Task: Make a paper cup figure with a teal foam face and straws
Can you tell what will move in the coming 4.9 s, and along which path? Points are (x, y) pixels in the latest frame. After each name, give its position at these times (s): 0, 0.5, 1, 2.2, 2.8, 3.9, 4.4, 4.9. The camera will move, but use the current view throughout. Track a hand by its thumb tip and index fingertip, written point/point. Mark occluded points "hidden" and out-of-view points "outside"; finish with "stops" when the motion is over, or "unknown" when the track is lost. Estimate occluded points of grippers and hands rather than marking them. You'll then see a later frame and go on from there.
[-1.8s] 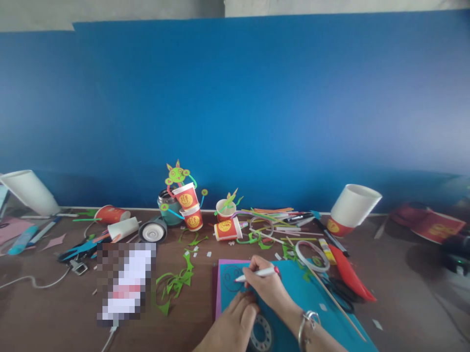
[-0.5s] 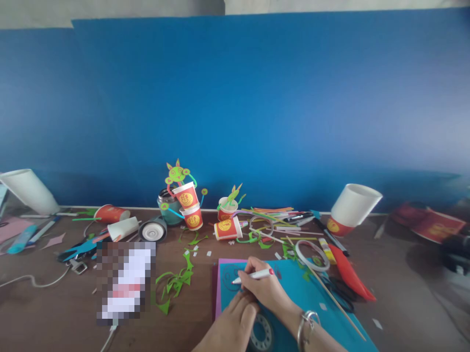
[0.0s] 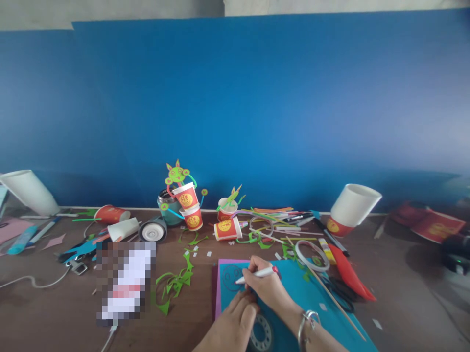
white marker with red end: (256, 275) (256, 276) (257, 276) (257, 275) (256, 275) (259, 267) (261, 264) (265, 262)
left hand: (262, 339)/(263, 313) (261, 337)/(263, 313) (267, 349)/(265, 315) (264, 342)/(264, 316) (264, 341)/(264, 315) outside/(263, 316) outside/(264, 316) (261, 338)/(263, 316)
right hand: (246, 271)/(251, 277) (246, 273)/(251, 279) (247, 273)/(252, 279) (246, 272)/(252, 279) (245, 272)/(251, 279) (245, 261)/(252, 269) (246, 254)/(248, 265) (253, 254)/(253, 263)

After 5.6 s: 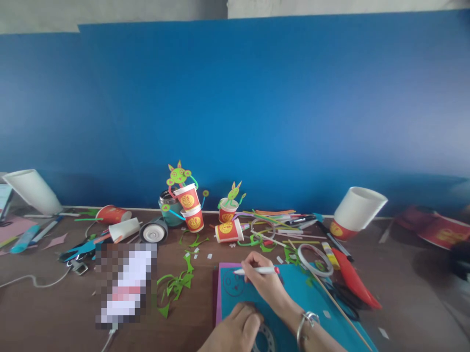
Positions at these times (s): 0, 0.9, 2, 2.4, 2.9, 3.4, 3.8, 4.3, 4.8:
left hand: (262, 340)/(263, 325) (263, 343)/(263, 325) (262, 342)/(263, 325) (261, 342)/(263, 324) (259, 338)/(262, 325) (261, 341)/(263, 325) (262, 344)/(263, 326) (262, 343)/(263, 326) (256, 333)/(263, 325)

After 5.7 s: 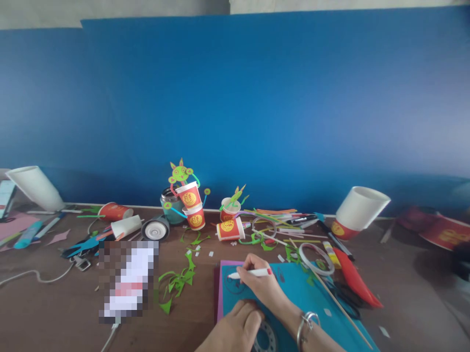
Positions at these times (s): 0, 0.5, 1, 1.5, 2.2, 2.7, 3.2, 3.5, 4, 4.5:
white marker with red end: (250, 274) (250, 274) (250, 274) (251, 274) (251, 274) (251, 275) (250, 274) (251, 272) (261, 265) (257, 268)
right hand: (240, 268)/(248, 276) (242, 269)/(248, 277) (240, 269)/(247, 278) (243, 270)/(248, 277) (243, 269)/(249, 277) (242, 269)/(249, 278) (241, 269)/(248, 278) (242, 265)/(250, 275) (249, 260)/(256, 268) (245, 265)/(252, 271)

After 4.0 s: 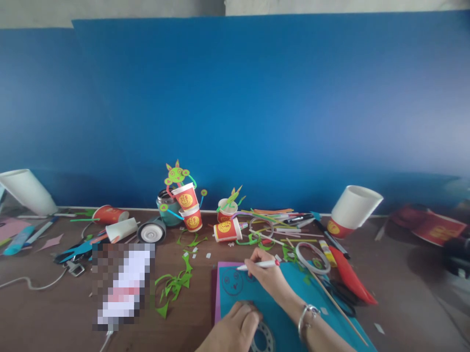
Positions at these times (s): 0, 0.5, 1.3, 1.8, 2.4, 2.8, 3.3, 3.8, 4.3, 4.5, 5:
white marker with red end: (258, 265) (254, 268) (257, 265) (259, 262) (250, 271) (249, 269) (246, 271) (245, 272) (255, 261) (249, 271) (244, 272)
left hand: (260, 338)/(262, 323) (260, 338)/(262, 323) (260, 339)/(262, 323) (260, 340)/(263, 323) (255, 334)/(262, 325) (255, 334)/(261, 324) (251, 334)/(261, 324) (253, 336)/(262, 325) (254, 331)/(261, 322) (253, 332)/(261, 324) (255, 334)/(261, 325)
right hand: (246, 260)/(253, 269) (243, 265)/(249, 271) (245, 262)/(252, 270) (247, 257)/(253, 267) (241, 269)/(245, 277) (241, 266)/(243, 275) (238, 268)/(239, 277) (236, 269)/(238, 278) (244, 257)/(241, 262) (239, 268)/(239, 273) (236, 268)/(237, 274)

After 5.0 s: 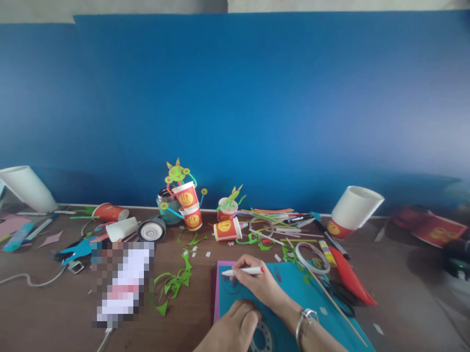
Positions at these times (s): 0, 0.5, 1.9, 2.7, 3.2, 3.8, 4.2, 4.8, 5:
white marker with red end: (244, 271) (259, 265) (300, 260) (293, 263) (300, 264) (303, 259) (302, 256) (297, 260) (291, 261)
red marker cap: hidden hidden (267, 242) (267, 242) (267, 242) (267, 242) (267, 247) (267, 256) (268, 262)
small clear tape roll: (261, 337) (261, 337) (261, 337) (257, 335) (218, 268) (220, 257) (221, 251) stops
left hand: (255, 333)/(261, 324) (260, 335)/(261, 321) outside/(263, 320) outside/(260, 314) (220, 274)/(214, 252) (231, 257)/(238, 246) (265, 242)/(265, 242) (266, 257)/(268, 258) (270, 261)/(272, 264)
right hand: (236, 268)/(237, 274) (246, 260)/(253, 271) (286, 248)/(289, 262) (278, 251)/(289, 266) (288, 248)/(287, 261) (289, 244)/(288, 256) (291, 243)/(288, 250) (293, 244)/(290, 259) (287, 245)/(283, 262)

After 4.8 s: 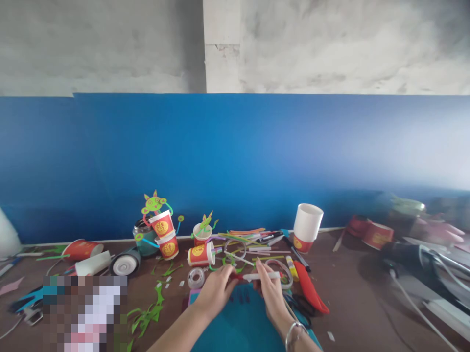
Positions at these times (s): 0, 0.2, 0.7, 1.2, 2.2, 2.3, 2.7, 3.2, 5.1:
white marker with red end: (261, 277) (257, 278) (254, 273) (238, 275) (239, 273) (239, 273) (239, 273) (239, 273) hidden
red marker cap: (236, 277) (238, 283) (236, 277) (224, 275) hidden hidden hidden hidden hidden
teal foam sheet: (246, 323) (246, 323) (246, 323) (246, 323) (251, 325) (251, 324) (250, 322) (252, 318) (223, 236)
black-handled scissors: (300, 307) (300, 307) (300, 307) (290, 298) (319, 305) (311, 298) (263, 281) (273, 274) hidden
left hand: (236, 278)/(239, 279) (238, 281)/(241, 285) (237, 275)/(238, 281) (221, 280)/(225, 276) (224, 310)/(227, 291) (224, 311)/(227, 289) (224, 306)/(225, 290) (221, 305)/(227, 292) (227, 268)/(225, 254)
right hand: (256, 261)/(256, 277) (251, 263)/(250, 280) (252, 259)/(252, 277) (306, 308)/(288, 295) (329, 308)/(320, 310) (318, 305)/(309, 305) (266, 282)/(264, 261) (278, 276)/(273, 260) unknown

